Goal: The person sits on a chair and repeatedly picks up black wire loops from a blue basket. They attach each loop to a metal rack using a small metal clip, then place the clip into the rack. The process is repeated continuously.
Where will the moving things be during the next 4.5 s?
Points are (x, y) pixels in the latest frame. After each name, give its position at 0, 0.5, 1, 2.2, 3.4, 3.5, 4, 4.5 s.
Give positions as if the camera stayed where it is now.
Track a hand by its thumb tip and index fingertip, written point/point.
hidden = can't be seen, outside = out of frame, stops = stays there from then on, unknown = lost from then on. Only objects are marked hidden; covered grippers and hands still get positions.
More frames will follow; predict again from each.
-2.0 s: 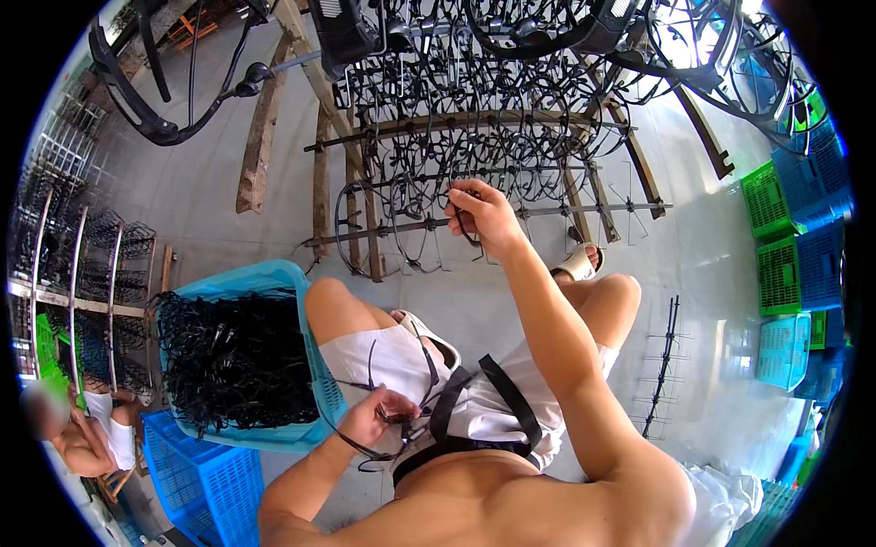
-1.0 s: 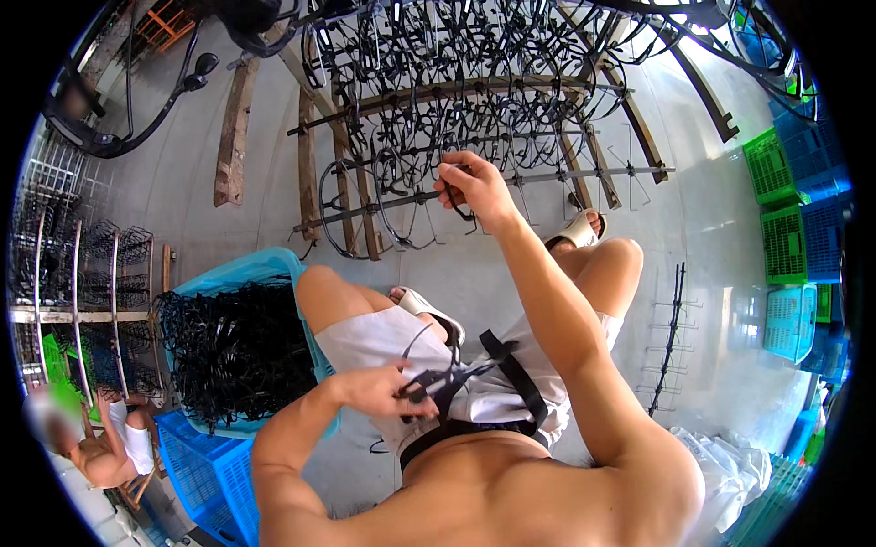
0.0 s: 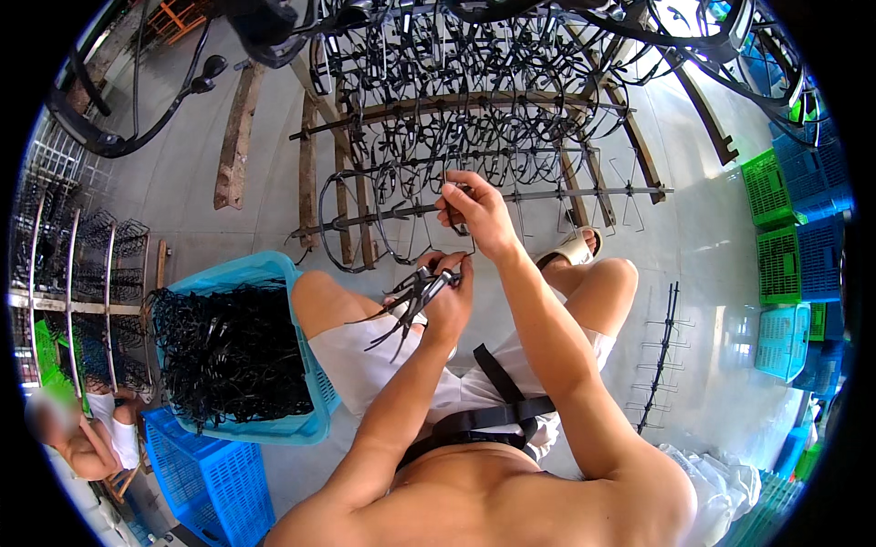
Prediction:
small bunch of black eyeglass frames: (415, 295) (409, 285) (404, 298) (432, 346) (414, 374) (446, 385) (458, 278) (456, 280)
black plastic eyeglass frame: hidden hidden hidden (518, 340) (614, 165) (540, 171) (500, 207) (499, 207)
left hand: (467, 262)/(463, 256) (467, 254)/(462, 248) (461, 273)/(447, 252) (398, 328)/(477, 312) (479, 385)/(493, 369) (509, 398)/(523, 381) (519, 248)/(513, 240) (515, 247)/(507, 238)
right hand: (449, 187)/(443, 179) (454, 196)/(447, 191) (467, 213)/(487, 178) (539, 326)/(532, 337) (636, 213)/(608, 192) (572, 182)/(548, 170) (495, 181)/(492, 176) (493, 191)/(495, 180)

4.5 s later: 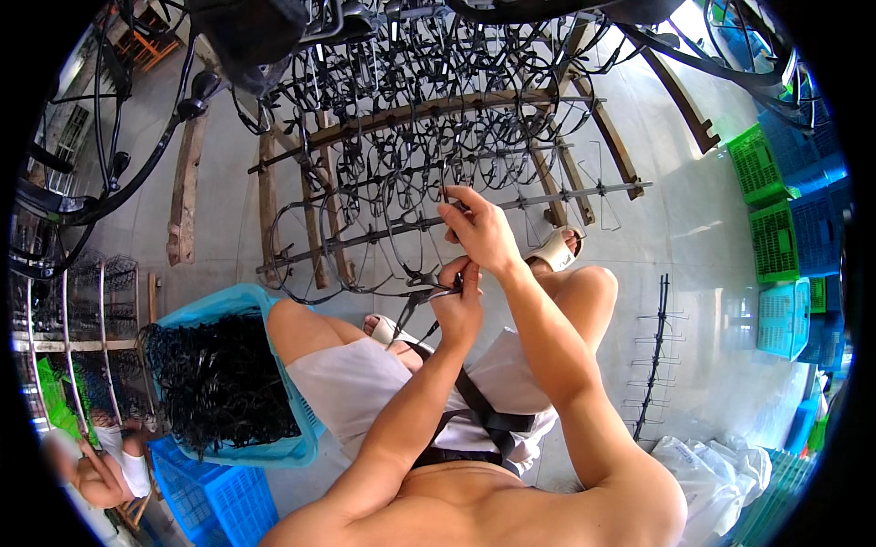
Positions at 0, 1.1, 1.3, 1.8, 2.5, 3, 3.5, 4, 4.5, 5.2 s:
small bunch of black eyeglass frames: (418, 304) (430, 346) (429, 338) (399, 346) (463, 289) (466, 286) (475, 276) (475, 269) (478, 271) (466, 277)
black plastic eyeglass frame: hidden hidden hidden (470, 360) (506, 212) (510, 213) (517, 220) (518, 228) (521, 225) (510, 217)
left hand: (475, 265)/(468, 254) (457, 340)/(460, 291) (444, 341)/(449, 294) (443, 351)/(410, 296) (527, 262)/(517, 247) (526, 255)/(521, 252) (529, 245)/(532, 250) (535, 256)/(531, 251) (540, 258)/(529, 243) (527, 256)/(513, 244)
right hand: (444, 209)/(447, 196) (471, 347)/(467, 329) (476, 344)/(471, 328) (535, 386)/(515, 389) (497, 177)/(492, 182) (501, 182)/(495, 185) (510, 191)/(506, 199) (509, 197)/(506, 205) (511, 193)/(510, 202) (498, 191)/(496, 197)

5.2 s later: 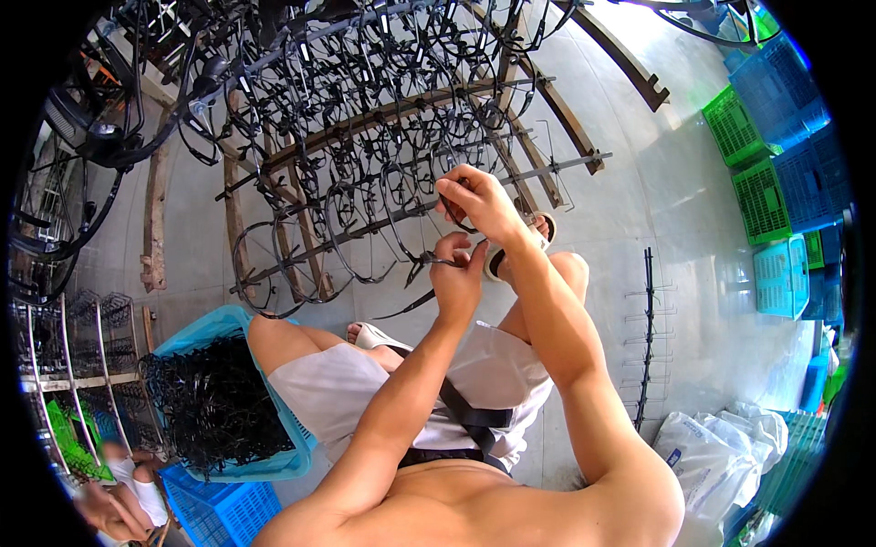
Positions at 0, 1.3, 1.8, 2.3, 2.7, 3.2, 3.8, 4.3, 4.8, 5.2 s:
black plastic eyeglass frame: hidden hidden (473, 320) (517, 164) (508, 187) (506, 188) (509, 200) hidden hidden hidden
left hand: (483, 246)/(468, 235) (482, 257)/(477, 241) (497, 343)/(506, 305) (529, 255)/(520, 240) (527, 227)/(521, 225) (524, 225)/(520, 222) (522, 222)/(525, 227) (545, 282)/(547, 284) (296, 438)/(287, 430) (265, 459)/(265, 452)
right hand: (440, 185)/(441, 191) (466, 186)/(471, 174) (530, 329)/(508, 348) (533, 141)/(522, 146) (493, 157)/(491, 163) (490, 157)/(488, 162) (502, 169)/(496, 167) (551, 150)/(560, 138) (374, 335)/(369, 315) (261, 438)/(232, 425)

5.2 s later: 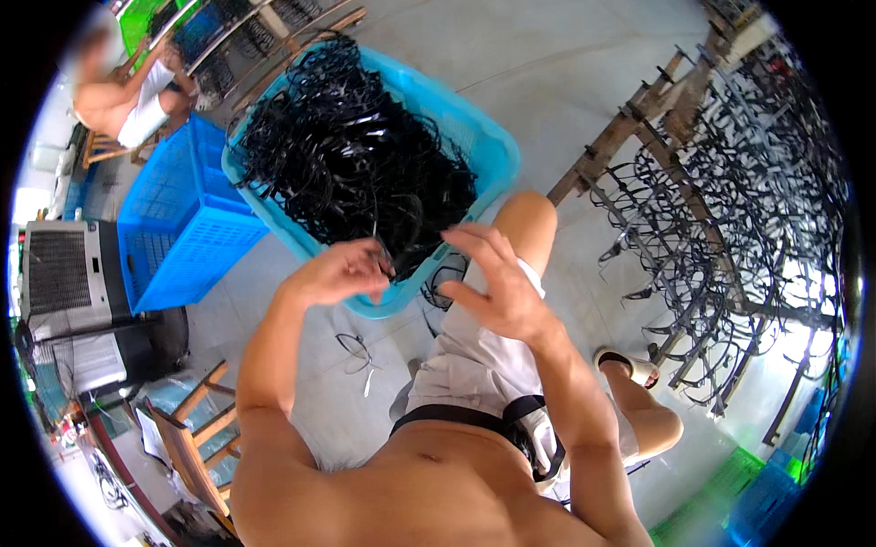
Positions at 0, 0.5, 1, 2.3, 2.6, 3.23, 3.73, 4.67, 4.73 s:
black plastic eyeglass frame: (382, 254) (681, 427) (743, 400) (720, 390) (721, 392) (703, 390) hidden hidden hidden
left hand: (385, 288)/(387, 279) (639, 368)/(650, 339) (692, 420)/(696, 402) (697, 406)/(698, 398) (698, 409)/(691, 406) (692, 402)/(690, 396) (540, 241)/(542, 233) (350, 132)/(345, 109) (372, 130)/(363, 107)
right hand: (454, 295)/(451, 250) (689, 448)/(670, 442) (760, 402)/(751, 402) (730, 386)/(720, 388) (728, 392)/(717, 394) (722, 390)/(715, 383) (680, 427)/(681, 432) (493, 228)/(491, 224) (434, 167)/(427, 172)

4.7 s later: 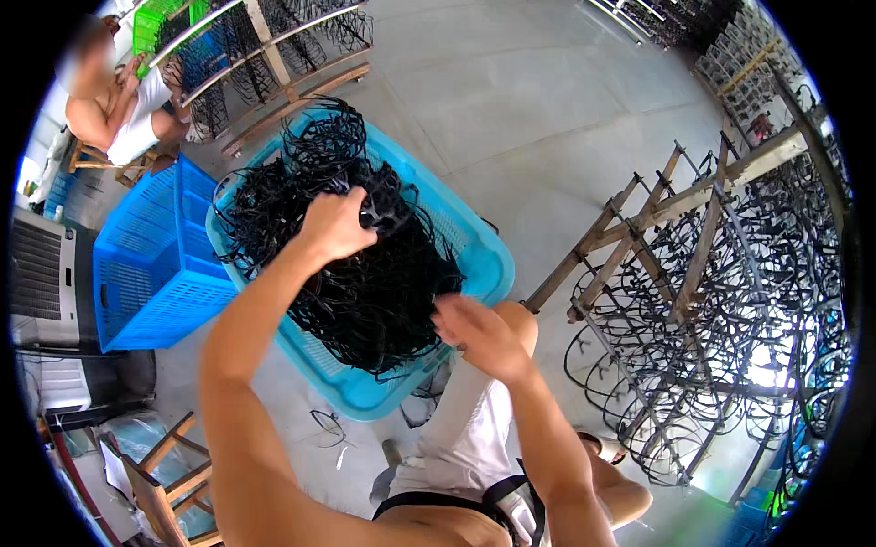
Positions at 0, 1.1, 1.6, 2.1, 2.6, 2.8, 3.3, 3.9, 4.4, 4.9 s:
large bunch of black eyeglass frames: (376, 205) (552, 400) (549, 357) (574, 420) (648, 472) (651, 461) (651, 454) (660, 454) (660, 462) (662, 479)
black plastic eyeglass frame: hidden (585, 393) (634, 393) (697, 458) (704, 478) (710, 475) (690, 456) (690, 469) stops
left hand: (364, 230)/(356, 201) (568, 406)/(574, 397) (589, 390)/(589, 370) (598, 434)/(606, 414) (652, 500)/(663, 479) (653, 489)/(663, 465) (655, 476)/(658, 466) (663, 474)/(664, 464) (665, 478)/(664, 470) (672, 478)/(673, 474)
right hand: (431, 293)/(420, 289) (580, 424)/(571, 406) (653, 385)/(637, 388) (689, 470)/(682, 464) (705, 486)/(700, 480) (710, 486)/(707, 479) (694, 464)/(689, 459) (678, 488)/(680, 477) (670, 484)/(673, 476) (655, 496)/(653, 490)

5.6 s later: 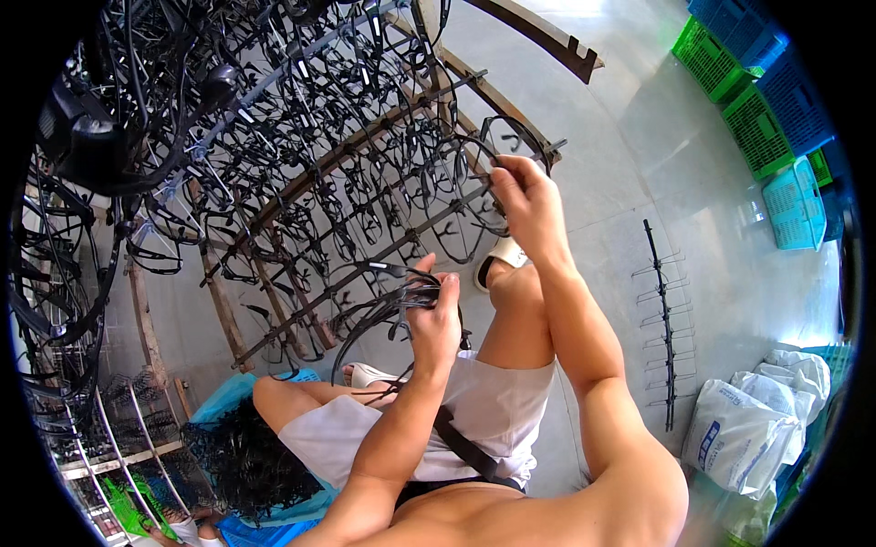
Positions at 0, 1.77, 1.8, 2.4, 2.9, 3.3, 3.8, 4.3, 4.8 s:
large bunch of black eyeglass frames: (400, 304) (392, 295) (393, 294) (392, 296) (364, 334) stops
black plastic eyeglass frame: hidden hidden hidden hidden (490, 308) (424, 232) (409, 234) stops
left hand: (452, 276)/(430, 257) (440, 266)/(436, 258) (440, 265)/(437, 257) (425, 266)/(430, 257) (386, 308)/(379, 295) (408, 303)/(397, 291) (405, 301)/(406, 298) stops
right hand: (495, 172)/(495, 161) (503, 214)/(493, 190) (502, 218)/(492, 191) (495, 220)/(508, 191) (511, 268)/(508, 278) (438, 201)/(446, 199) (414, 186)/(419, 187) (416, 187)/(420, 190) (418, 194)/(419, 193)

